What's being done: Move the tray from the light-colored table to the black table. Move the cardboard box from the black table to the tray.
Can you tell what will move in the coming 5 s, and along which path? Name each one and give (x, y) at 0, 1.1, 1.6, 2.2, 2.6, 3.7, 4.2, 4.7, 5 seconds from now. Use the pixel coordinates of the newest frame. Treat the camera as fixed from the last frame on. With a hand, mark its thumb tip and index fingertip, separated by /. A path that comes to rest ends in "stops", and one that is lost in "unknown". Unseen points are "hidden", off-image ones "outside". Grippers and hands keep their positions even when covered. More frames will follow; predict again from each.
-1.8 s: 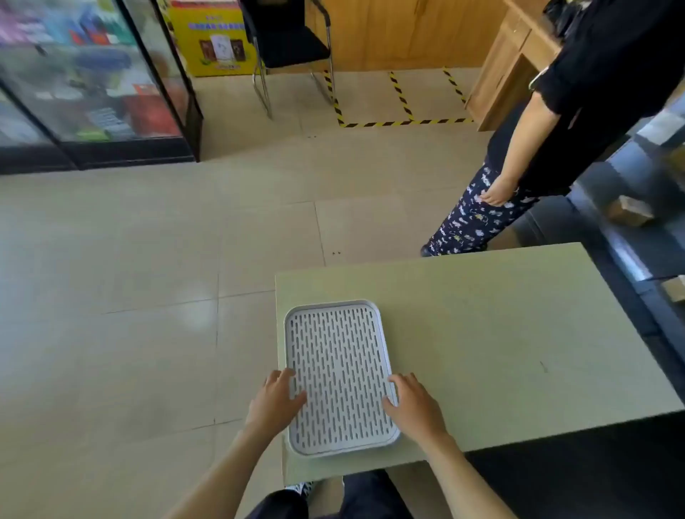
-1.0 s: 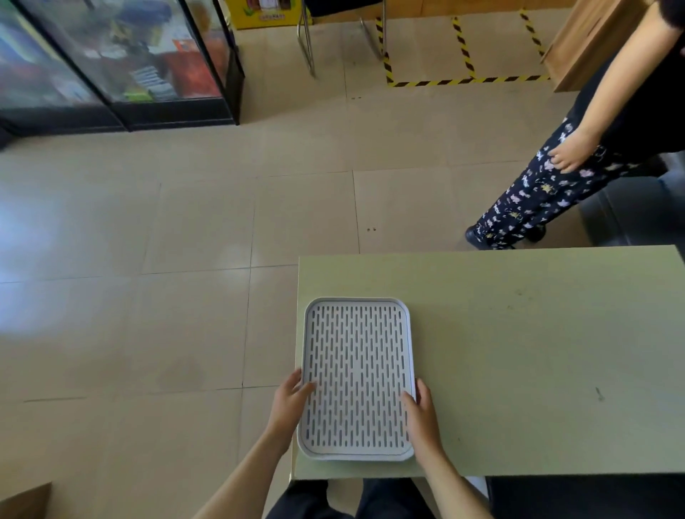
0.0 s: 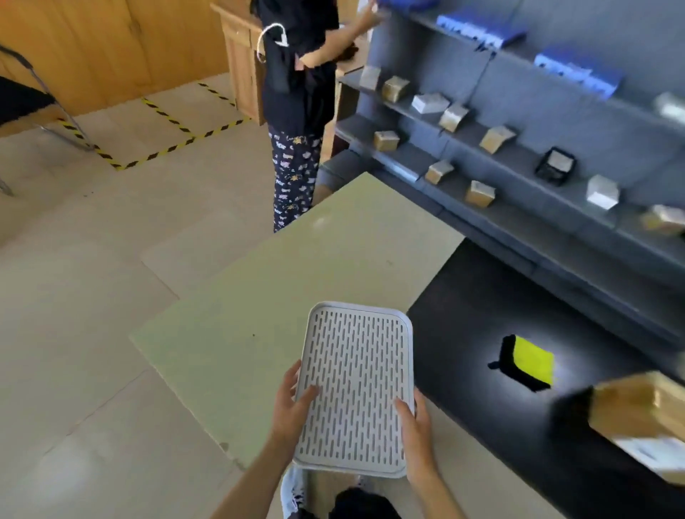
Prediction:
white slotted plastic tray: (356, 385) outside outside outside outside outside stops
left hand: (319, 387)/(305, 365) outside outside outside outside outside outside (677, 457)/(653, 435) (670, 417)/(656, 393)
right hand: (395, 399)/(398, 383) outside outside outside outside outside outside outside outside

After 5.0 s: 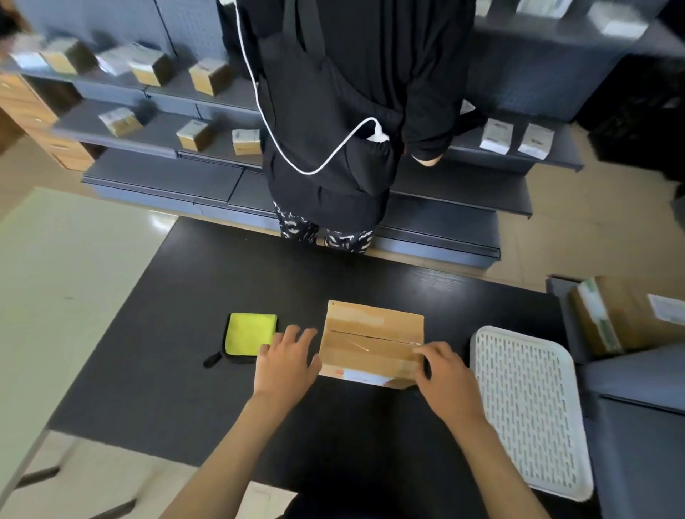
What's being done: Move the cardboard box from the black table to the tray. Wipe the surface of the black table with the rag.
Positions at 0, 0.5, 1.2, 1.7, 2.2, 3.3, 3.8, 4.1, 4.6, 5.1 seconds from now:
taped cardboard box with label: (371, 345) (372, 346) (417, 313) (526, 335) (558, 353) (553, 363) stops
left hand: (316, 357)/(310, 332) (336, 350)/(330, 329) (382, 306)/(373, 283) (504, 325)/(492, 301) (554, 350)/(539, 326) (547, 372)/(535, 341) (456, 376)/(447, 348) (364, 384)/(361, 358) (251, 365)/(253, 353) (255, 353)/(243, 336)
right hand: (418, 364)/(418, 354) (413, 359)/(421, 342) (473, 334)/(475, 314) (601, 359)/(602, 345) (637, 372)/(634, 362) (630, 381)/(632, 370) (545, 387)/(541, 370) (433, 387)/(428, 371) (307, 398)/(306, 385) (298, 410)/(299, 398)

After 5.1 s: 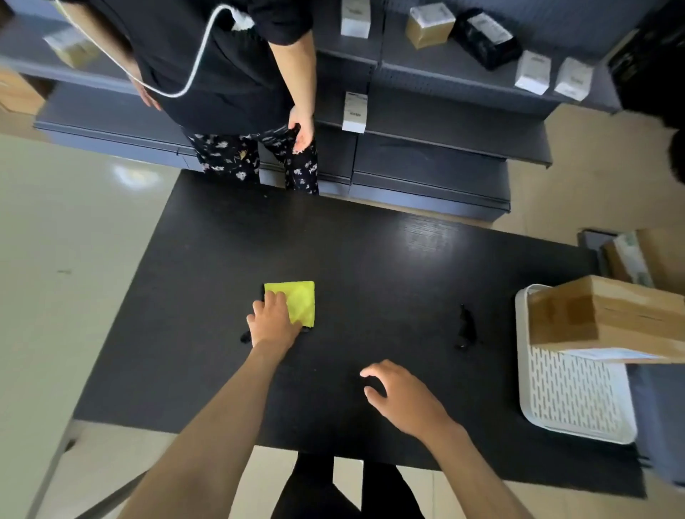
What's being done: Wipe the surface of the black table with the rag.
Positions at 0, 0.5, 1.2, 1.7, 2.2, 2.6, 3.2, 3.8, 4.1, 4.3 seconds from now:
yellow-green rag with black trim: (290, 304) (362, 332) (475, 371) (471, 375) (472, 290) (451, 357) (457, 277) (429, 395) (429, 332) (427, 277)
left hand: (297, 324)/(280, 306) (348, 344)/(350, 328) (471, 368)/(480, 361) (387, 309)/(396, 289) (379, 303)/(395, 284) (377, 309)/(397, 285) (374, 312)/(399, 286) (360, 320)/(386, 295) (355, 325)/(385, 297) (350, 324)/(384, 297)
right hand: (368, 385)/(362, 372) (396, 361)/(392, 338) (476, 383)/(480, 368) (469, 385)/(470, 375) (475, 292)/(477, 283) (453, 376)/(451, 352) (459, 291)/(459, 273) (434, 431)/(421, 400) (435, 353)/(426, 328) (430, 292)/(426, 271)

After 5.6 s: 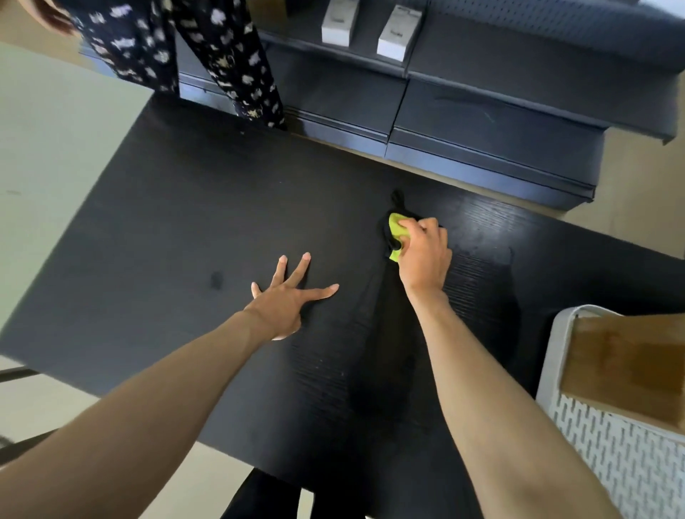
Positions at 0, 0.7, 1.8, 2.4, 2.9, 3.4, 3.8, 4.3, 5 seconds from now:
yellow-green rag with black trim: (401, 235) (332, 378) (302, 378) (346, 206) (284, 325) (327, 387) (460, 428) (381, 389) (285, 328)
left hand: (283, 313)/(336, 286) (253, 296)/(315, 278) (266, 294)/(313, 276) (227, 317)/(267, 274) (226, 318)/(265, 273) (253, 302)/(268, 273) (255, 296)/(269, 263) (251, 303)/(271, 265) (229, 282)/(248, 260)
right hand: (403, 251)/(403, 226) (334, 406)/(328, 371) (299, 408)/(296, 375) (352, 212)/(349, 196) (291, 335)/(289, 315) (333, 399)/(332, 381) (461, 438)/(464, 418) (381, 401)/(383, 377) (291, 345)/(291, 318)

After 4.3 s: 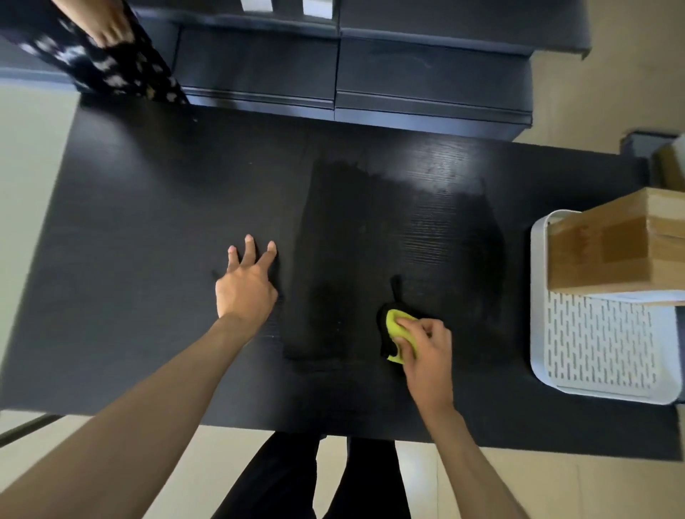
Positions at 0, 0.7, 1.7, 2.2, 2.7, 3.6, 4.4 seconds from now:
yellow-green rag with black trim: (399, 332) (297, 302) (465, 286) (297, 292) (259, 261) (489, 276) (328, 249)
left hand: (257, 287)/(265, 247) (230, 272)/(242, 247) (280, 258)/(293, 225) (219, 259)/(236, 230) (199, 265)/(217, 236) (265, 226)/(280, 198) (233, 222)/(277, 195)
right hand: (402, 342)/(399, 321) (306, 316)/(299, 291) (469, 297)/(466, 276) (300, 306)/(293, 286) (265, 286)/(256, 257) (492, 310)/(487, 272) (339, 272)/(324, 246)

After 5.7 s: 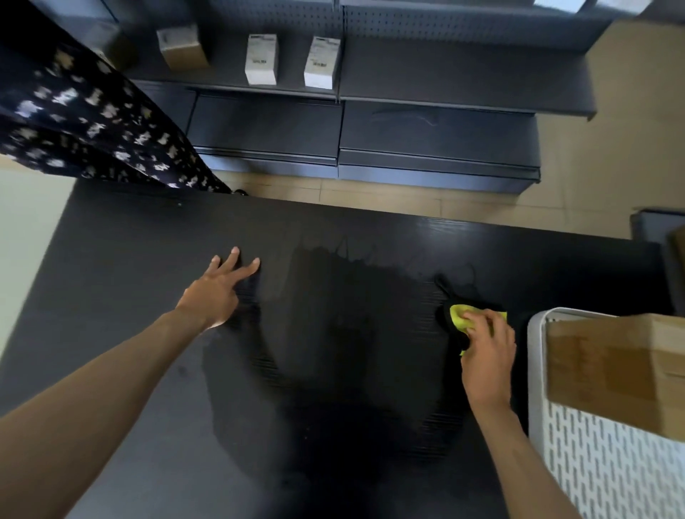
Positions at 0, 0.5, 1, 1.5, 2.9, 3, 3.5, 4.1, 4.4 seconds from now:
yellow-green rag with black trim: (469, 322) (429, 271) (286, 259) (300, 290) (225, 464) (224, 485) (277, 515) outside outside
left hand: (224, 295)/(255, 259) (228, 293)/(256, 260) (214, 291)/(248, 257) (194, 285)/(235, 255) (145, 423)/(164, 378) (140, 444)/(157, 392) outside/(226, 485) outside outside
right hand: (476, 359)/(466, 322) (434, 285)/(429, 266) (289, 280)/(278, 253) (313, 311)/(298, 283) (231, 481)/(219, 451) (231, 493)/(220, 470) (275, 515)/(271, 489) outside outside

